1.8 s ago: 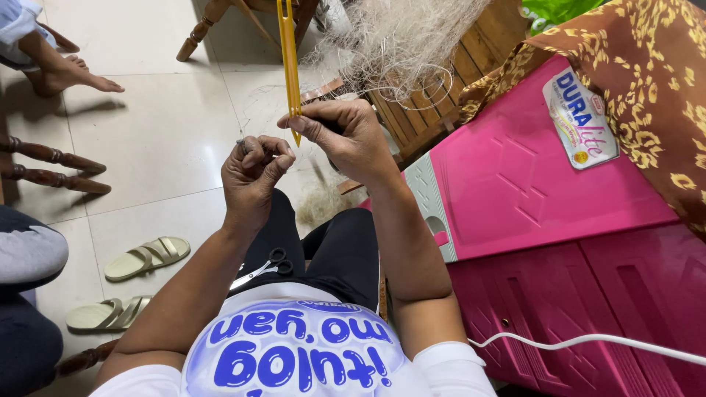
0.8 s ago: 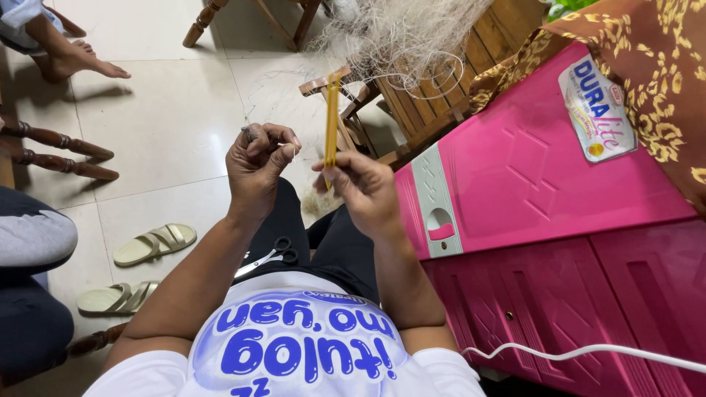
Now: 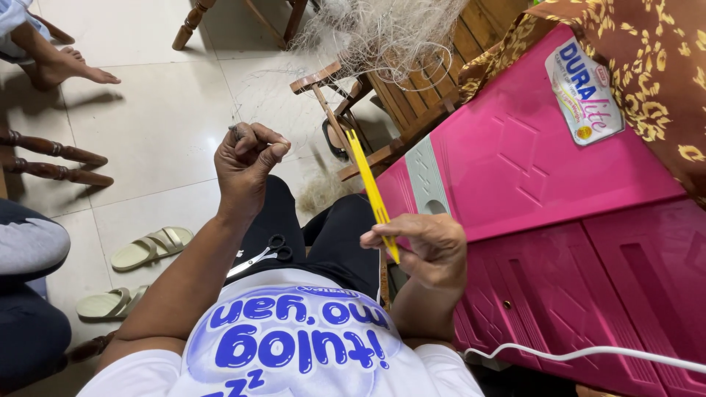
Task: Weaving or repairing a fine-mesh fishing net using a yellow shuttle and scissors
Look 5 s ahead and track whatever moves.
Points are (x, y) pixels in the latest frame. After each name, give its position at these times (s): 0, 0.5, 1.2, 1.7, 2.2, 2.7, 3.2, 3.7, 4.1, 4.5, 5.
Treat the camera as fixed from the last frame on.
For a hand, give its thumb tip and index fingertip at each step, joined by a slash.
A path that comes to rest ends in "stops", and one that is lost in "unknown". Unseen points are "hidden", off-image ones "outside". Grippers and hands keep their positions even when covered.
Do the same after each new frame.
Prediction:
yellow netting shuttle: (373, 196) (388, 227) (335, 222) (302, 198) (343, 153) (322, 147) (275, 189) (338, 183) (271, 275) (255, 256) (352, 133)
fine-mesh fishing net: (388, 33) (386, 35) (391, 33) (392, 28) (392, 25) (396, 25) (401, 23) (392, 22) (394, 29) (396, 27) (392, 23)
left hand: (284, 144)/(245, 156) (284, 142)/(245, 155) (291, 146)/(254, 161) (294, 152)/(258, 165) (286, 152)/(259, 158) (292, 157)/(263, 160) (291, 158)/(264, 160) (285, 145)/(255, 156) (275, 138)/(256, 141) (288, 146)/(253, 136) (283, 138)/(260, 143)
right hand: (385, 252)/(374, 232) (409, 222)/(390, 226) (301, 214)/(288, 212) (249, 203)/(237, 180) (316, 143)/(314, 118) (302, 142)/(301, 126) (273, 214)/(265, 205) (327, 187)/(311, 176) (242, 320)/(226, 308) (225, 295)/(209, 295) (326, 129)/(320, 128)

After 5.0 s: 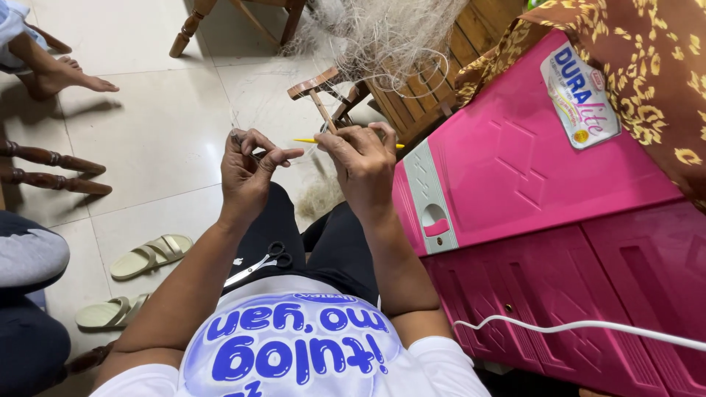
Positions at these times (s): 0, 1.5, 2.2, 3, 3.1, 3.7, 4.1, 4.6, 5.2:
yellow netting shuttle: (347, 143) (341, 192) (321, 167) (323, 165) (326, 165) (353, 142) (334, 120) (312, 115) (265, 153)
left hand: (279, 148)/(256, 153) (291, 148)/(254, 161) (244, 128)/(253, 141) (241, 125)/(252, 136) (232, 124)/(248, 138) (229, 132)/(238, 141) (245, 138)/(254, 147) (239, 138)/(252, 154) (162, 154)/(230, 151)
right hand: (321, 140)/(315, 139) (317, 189)/(314, 185) (305, 160)/(300, 158) (308, 158)/(303, 159) (308, 156)/(301, 157) (343, 140)/(336, 122) (311, 120)/(295, 124) (299, 122)/(288, 135) (248, 170)/(230, 178)

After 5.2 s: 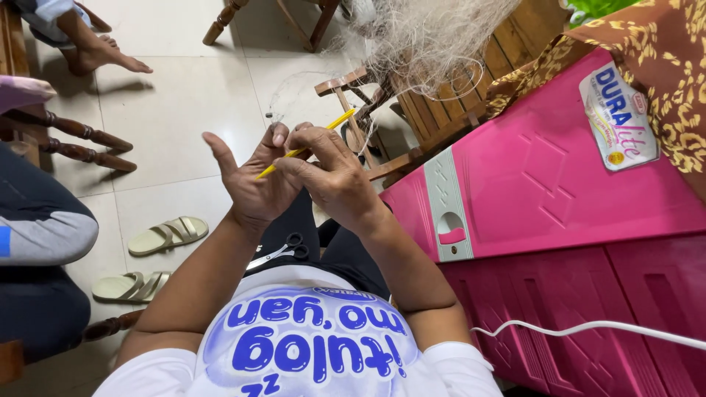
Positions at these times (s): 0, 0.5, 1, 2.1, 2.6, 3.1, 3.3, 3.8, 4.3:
yellow netting shuttle: (309, 143) (220, 228) (258, 110) (328, 7) (366, 128) (363, 152) (359, 150) (356, 152) (350, 155)
fine-mesh fishing net: (432, 37) (425, 36) (430, 35) (464, 42) (431, 48) (435, 49) (437, 49) (441, 47) (445, 52)
left hand: (209, 136)/(271, 139) (228, 134)/(270, 137) (283, 132)/(272, 133) (312, 148)/(284, 149) (303, 141)/(284, 145) (311, 143)/(290, 147) (310, 145)/(288, 147) (315, 148)/(295, 147) (320, 153)/(299, 156)
right hand: (291, 158)/(273, 164) (210, 253)/(202, 250) (273, 106)/(256, 99) (332, 31)/(351, 9) (372, 123)/(364, 122) (354, 148)/(352, 143) (355, 148)/(353, 143) (350, 148)/(349, 146) (332, 159)/(333, 150)

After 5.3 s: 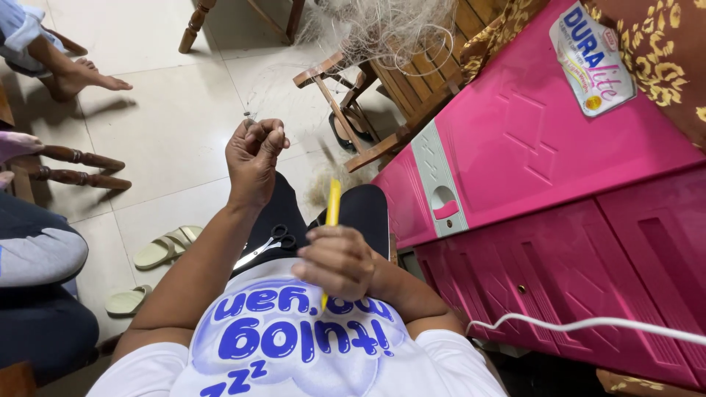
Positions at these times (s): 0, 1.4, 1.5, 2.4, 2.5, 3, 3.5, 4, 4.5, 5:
yellow netting shuttle: (330, 240) (296, 188) (288, 192) (316, 142) (308, 143) (304, 144) (310, 143) (266, 201) (275, 252) (349, 225)
fine-mesh fishing net: (386, 24) (386, 16) (384, 17) (385, 19) (385, 19) (389, 23) (390, 18) (394, 21) (386, 18) (388, 8)
left hand: (279, 131)/(254, 142) (274, 129)/(253, 135) (284, 139)/(254, 140) (264, 128)/(257, 139) (263, 126)/(258, 139) (263, 125)/(267, 140) (279, 129)/(281, 138) (276, 133)/(259, 140) (265, 140)/(249, 139) (256, 123)/(251, 129)
right hand: (307, 275)/(293, 274) (283, 179)/(269, 168) (265, 191)/(259, 167) (295, 133)/(286, 129) (292, 136)/(288, 134) (287, 142)/(287, 140) (282, 138)/(271, 128) (260, 261)/(238, 259) (283, 311)/(270, 301) (365, 297)/(349, 292)

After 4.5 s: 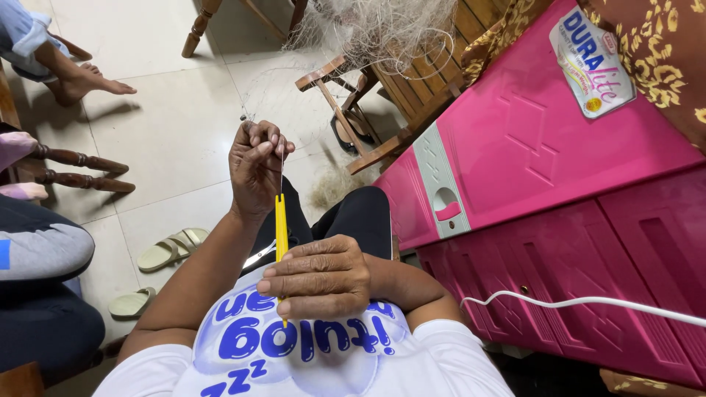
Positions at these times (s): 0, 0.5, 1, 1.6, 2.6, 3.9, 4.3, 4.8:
yellow netting shuttle: (282, 256) (355, 229) (344, 213) (342, 93) (306, 77) (210, 209) (208, 219) (262, 208)
fine-mesh fishing net: (388, 28) (390, 18) (391, 7) (385, 7) (382, 12) stops
left hand: (270, 146)/(255, 145) (261, 129)/(256, 135) (242, 114)/(255, 125) (238, 136)/(247, 126) (235, 142)/(246, 134) (218, 147)/(241, 138) (244, 142)/(245, 137) (262, 136)/(247, 135)
right hand: (290, 314)/(278, 304) (371, 299)/(356, 295) (352, 273)/(350, 274) (312, 96)/(304, 100) (287, 91)/(278, 104) (190, 251)/(190, 250) (188, 268)/(185, 265) (231, 238)/(220, 246)

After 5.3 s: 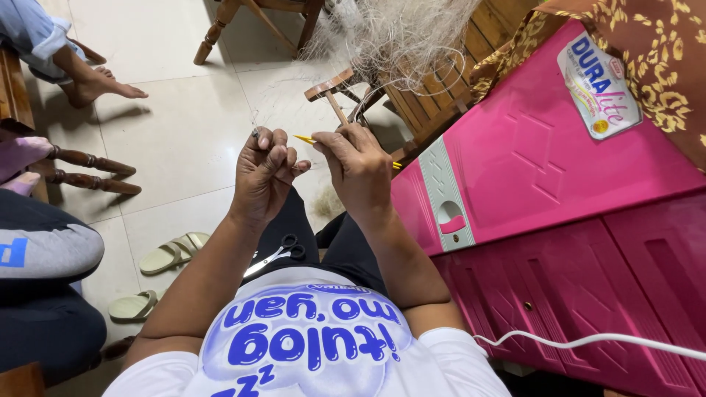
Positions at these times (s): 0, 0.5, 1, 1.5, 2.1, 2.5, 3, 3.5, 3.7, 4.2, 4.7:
yellow netting shuttle: (345, 151) (313, 160) (233, 201) (231, 214) (339, 63) (346, 85) (392, 84) (344, 143) (338, 158) (363, 124) (351, 123)
fine-mesh fishing net: (399, 35) (404, 37) (407, 40) (408, 42) (414, 36) (410, 42) (403, 40) (406, 38) (412, 37) stops
left hand: (283, 147)/(265, 147) (286, 148)/(274, 148) (274, 151)/(271, 147) (263, 155)/(271, 156) (266, 151)/(271, 153) (271, 147)/(269, 145) (270, 143)/(266, 147) (309, 140)/(274, 149) (309, 127)/(272, 150) (288, 115)/(294, 136) (288, 118)/(297, 135)
right hand: (316, 141)/(314, 138) (290, 154)/(282, 146) (206, 241)/(201, 235) (198, 252)/(189, 248) (349, 62)/(342, 59) (349, 86)/(353, 82) (397, 79)/(405, 75) (352, 145)/(345, 137) (347, 152)/(336, 147) (338, 122)/(325, 120) (327, 123)/(319, 122)

